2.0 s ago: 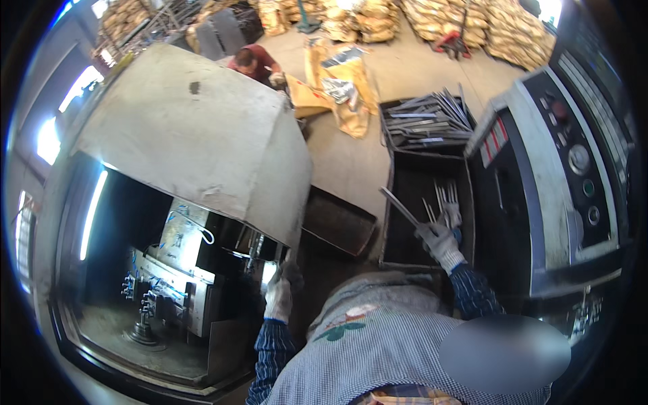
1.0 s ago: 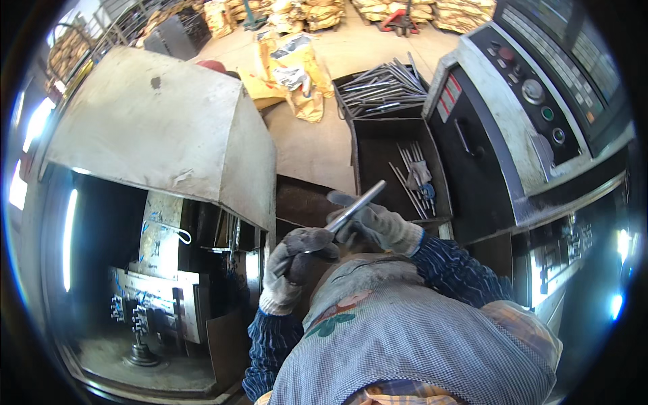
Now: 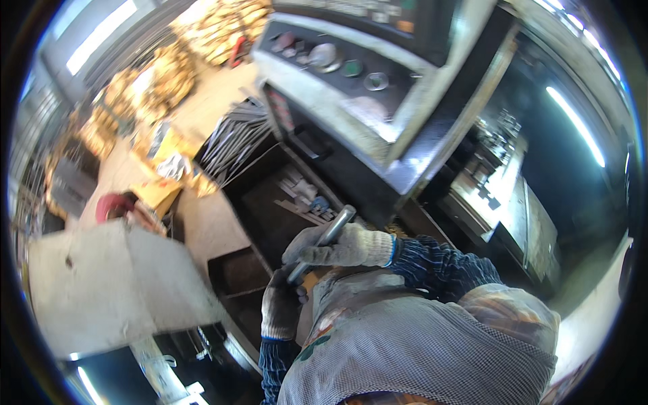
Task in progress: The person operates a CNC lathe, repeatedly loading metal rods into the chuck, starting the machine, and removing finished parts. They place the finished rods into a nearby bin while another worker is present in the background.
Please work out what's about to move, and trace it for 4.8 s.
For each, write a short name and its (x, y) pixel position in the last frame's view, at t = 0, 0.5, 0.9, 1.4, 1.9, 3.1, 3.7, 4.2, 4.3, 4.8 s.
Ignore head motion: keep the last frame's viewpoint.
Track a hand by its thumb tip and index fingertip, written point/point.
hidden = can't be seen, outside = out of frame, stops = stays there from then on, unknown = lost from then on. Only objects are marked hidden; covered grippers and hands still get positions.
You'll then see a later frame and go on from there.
plain steel rod: (321, 244) (507, 185) (541, 188) (532, 184) (533, 191) (530, 188) (533, 193) stops
left hand: (278, 271)/(294, 269) (317, 226)/(330, 223) (344, 208)/(354, 205) (357, 213)/(364, 212) (406, 197)/(407, 195) (444, 179)/(457, 161) (442, 177)/(453, 159) unknown
right hand: (301, 257)/(291, 256) (500, 185)/(465, 185) (546, 173)/(535, 166) (535, 168)/(527, 166) (536, 175)/(529, 171) (511, 182)/(503, 182) stops

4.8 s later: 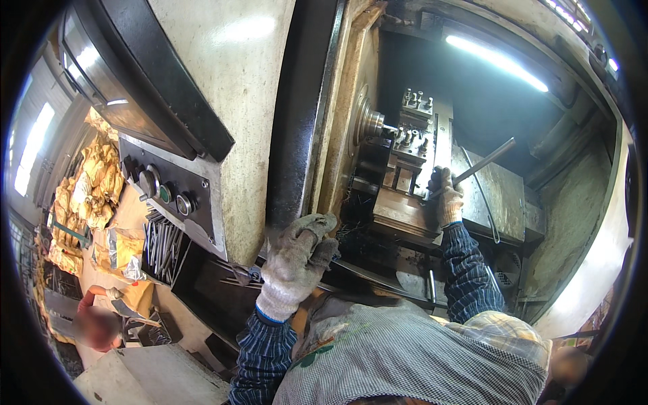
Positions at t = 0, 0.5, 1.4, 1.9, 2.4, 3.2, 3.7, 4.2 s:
left hand: (328, 242)/(331, 220) (330, 243)/(333, 223) (332, 243)/(333, 224) (333, 244)/(335, 224) (333, 244)/(335, 225) (336, 245)/(339, 225) (374, 248)/(374, 224) (461, 155)/(456, 141)
right hand: (446, 168)/(438, 170) (445, 168)/(438, 170) (444, 167)/(436, 169) (442, 167)/(434, 169) (441, 167)/(433, 170) (440, 167)/(431, 169) (438, 167)/(429, 168) (432, 178)/(427, 176)

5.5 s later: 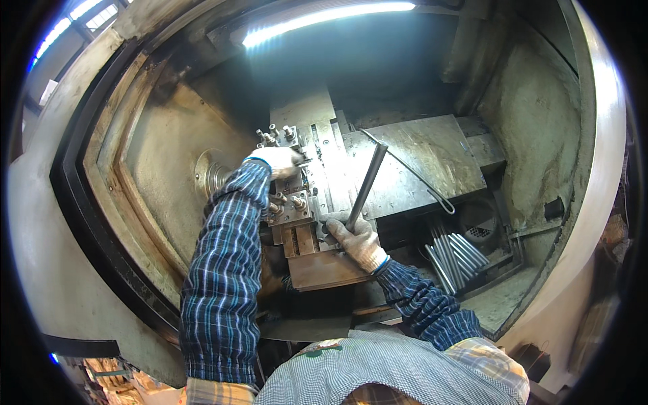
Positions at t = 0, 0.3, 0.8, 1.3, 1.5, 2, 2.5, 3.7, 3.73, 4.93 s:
plain steel rod: (364, 189) (367, 186) (344, 221) (296, 160) (294, 169) (275, 172) (276, 164) hidden hidden hidden
machined steel rod: (294, 165) (362, 118) (327, 169) (170, 372) (180, 391) (157, 399) (142, 377) outside (217, 404) (249, 398)
left hand: (294, 169)/(299, 165) (378, 123)/(379, 110) (350, 180)/(345, 175) (139, 354)/(147, 325) (138, 383)/(142, 362) (122, 382)/(109, 370) (124, 365)/(113, 353) outside/(168, 398) outside/(171, 403) unknown
right hand: (329, 224)/(328, 222) (332, 222)/(330, 221) (325, 243)/(322, 234) (326, 173)/(332, 164) (316, 172)/(321, 167) (297, 167)/(298, 159) (292, 163)/(301, 161) (254, 381)/(229, 374) (252, 390)/(228, 385) (260, 392)/(263, 389)

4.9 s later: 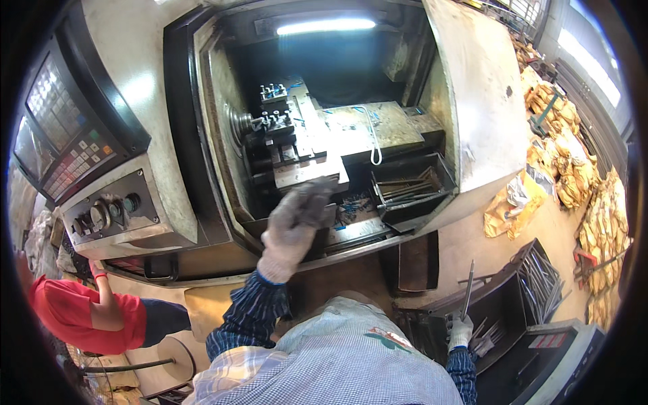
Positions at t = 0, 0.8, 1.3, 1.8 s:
left hand: (318, 205)/(323, 182) (226, 197)/(220, 188) (224, 193)/(220, 184) (231, 190)/(230, 177)

